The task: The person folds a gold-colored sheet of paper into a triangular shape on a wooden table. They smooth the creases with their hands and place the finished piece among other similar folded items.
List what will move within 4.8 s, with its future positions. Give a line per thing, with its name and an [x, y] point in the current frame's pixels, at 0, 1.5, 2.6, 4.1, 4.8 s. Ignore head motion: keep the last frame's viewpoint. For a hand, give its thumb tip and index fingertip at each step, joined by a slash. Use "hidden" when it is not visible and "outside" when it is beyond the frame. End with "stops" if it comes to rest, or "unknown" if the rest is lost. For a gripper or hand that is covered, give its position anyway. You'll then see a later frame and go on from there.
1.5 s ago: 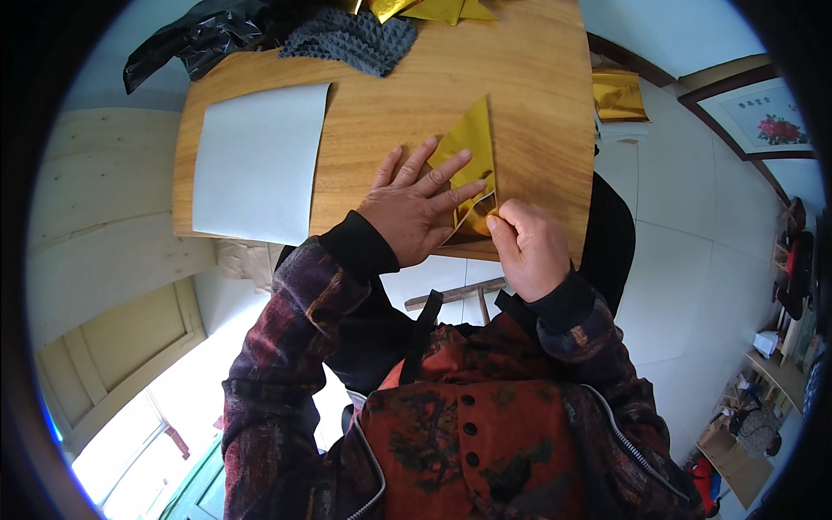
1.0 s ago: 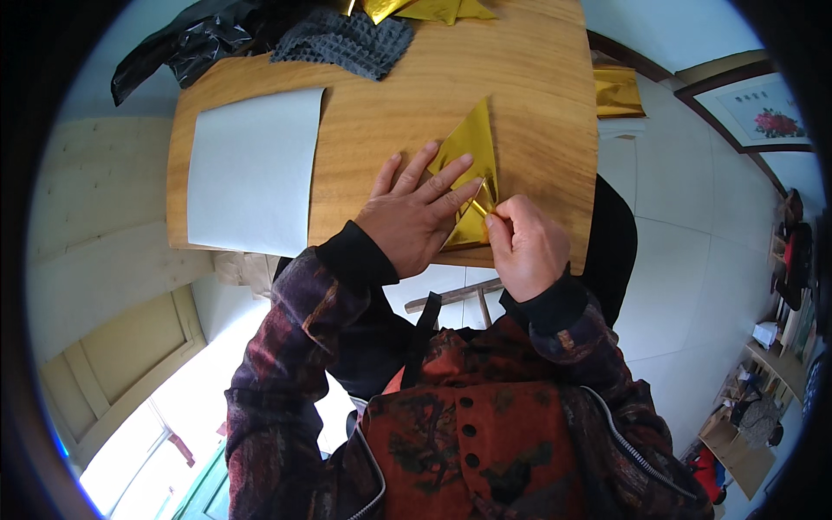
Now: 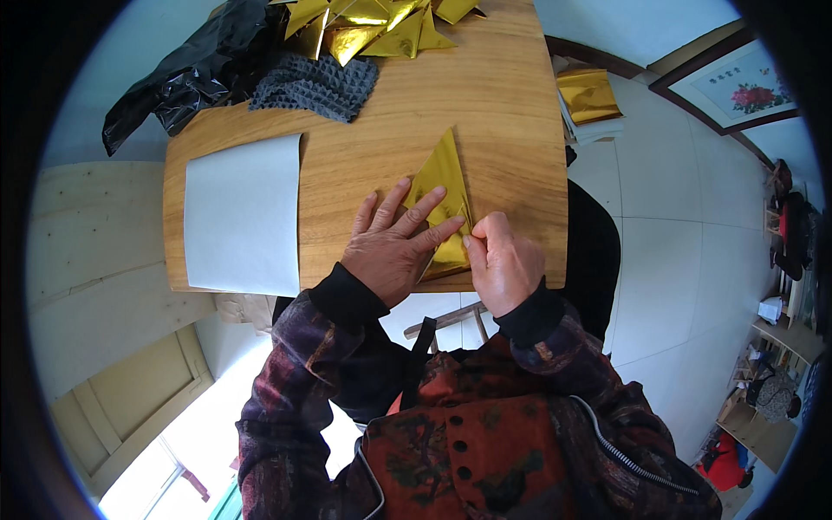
left hand: [431, 248]/[455, 220] [432, 238]/[457, 210] [428, 239]/[455, 209] [427, 231]/[447, 202] [440, 238]/[453, 203]
right hand: [467, 241]/[483, 239] [448, 298]/[439, 250] [447, 302]/[424, 262] [473, 242]/[481, 244] [473, 241]/[485, 244]

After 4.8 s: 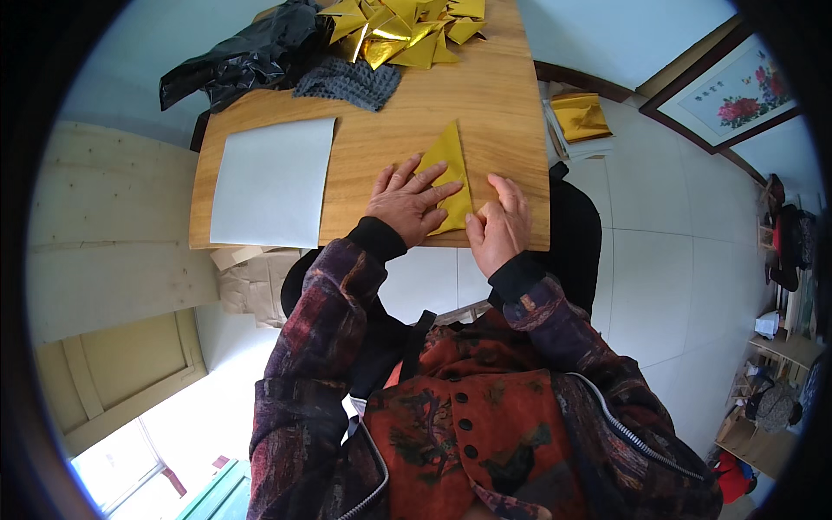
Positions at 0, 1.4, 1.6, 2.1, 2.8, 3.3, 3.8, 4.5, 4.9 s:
right hand: [470, 217]/[481, 221] [447, 270]/[441, 224] [448, 268]/[440, 225] [451, 268]/[442, 229] [452, 265]/[443, 226] [452, 271]/[446, 224] [471, 207]/[482, 204] [472, 216]/[482, 210] [481, 237]/[482, 232]

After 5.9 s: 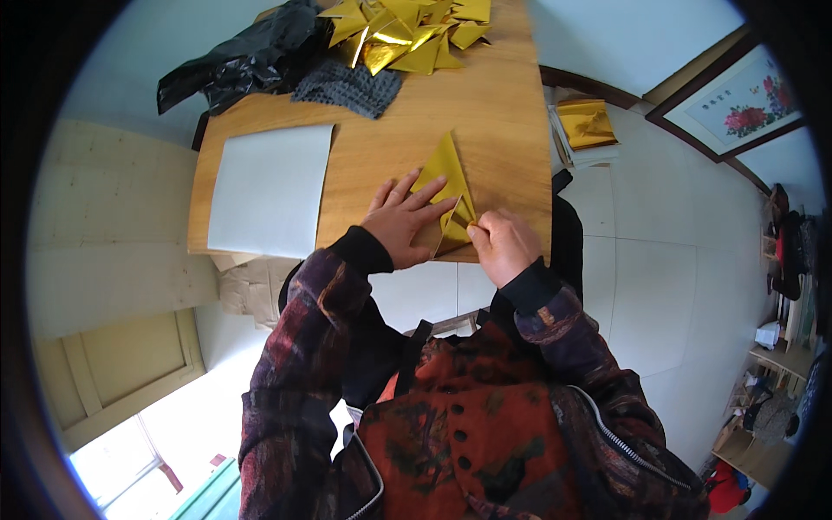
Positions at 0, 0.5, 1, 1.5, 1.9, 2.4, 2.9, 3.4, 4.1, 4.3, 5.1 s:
gold foil paper triangle: [447, 188] [445, 192] [446, 194] [445, 193] [445, 193] [445, 192] [445, 192] [447, 191] [448, 190] [449, 189] [452, 229]
left hand: [422, 254]/[451, 202] [420, 256]/[446, 204] [419, 256]/[450, 201] [421, 255]/[458, 215] [423, 252]/[457, 215] [426, 243]/[456, 215] [422, 248]/[457, 213] [435, 241]/[458, 209] [441, 245]/[458, 208] [436, 236]/[458, 209] [437, 274]/[465, 241]
right hand: [471, 229]/[484, 233] [470, 227]/[484, 235] [471, 228]/[484, 234] [474, 226]/[485, 234] [474, 227]/[485, 233] [475, 228]/[485, 233] [475, 230]/[485, 232] [458, 280]/[449, 241] [461, 276]/[440, 244] [461, 277]/[446, 240] [486, 277]/[495, 255]

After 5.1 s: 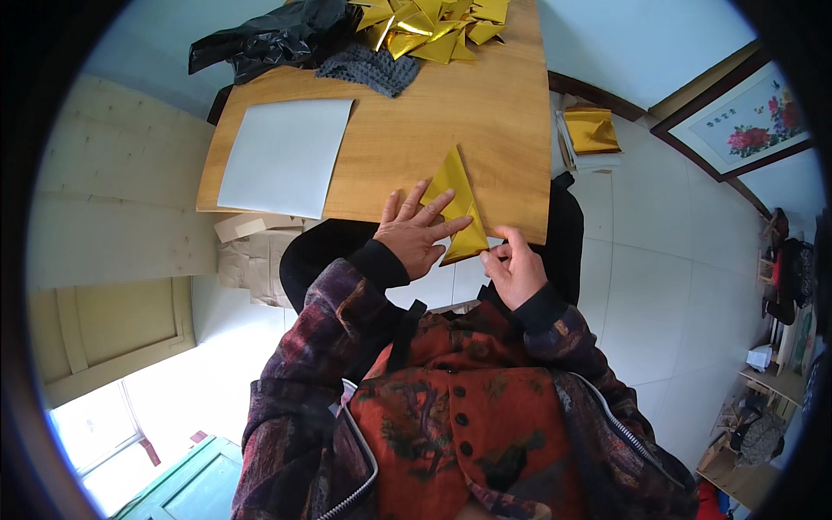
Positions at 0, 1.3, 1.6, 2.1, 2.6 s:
gold foil paper triangle: [455, 205] [458, 190] [448, 173] [453, 169] [457, 169]
left hand: [438, 248]/[467, 218] [431, 258]/[440, 248] [432, 216]/[444, 228] [442, 194]/[457, 174] [449, 210]/[462, 176]
right hand: [484, 253]/[494, 234] [475, 249]/[480, 232] [473, 230]/[478, 206] [479, 199]/[482, 186] [494, 222]/[493, 214]

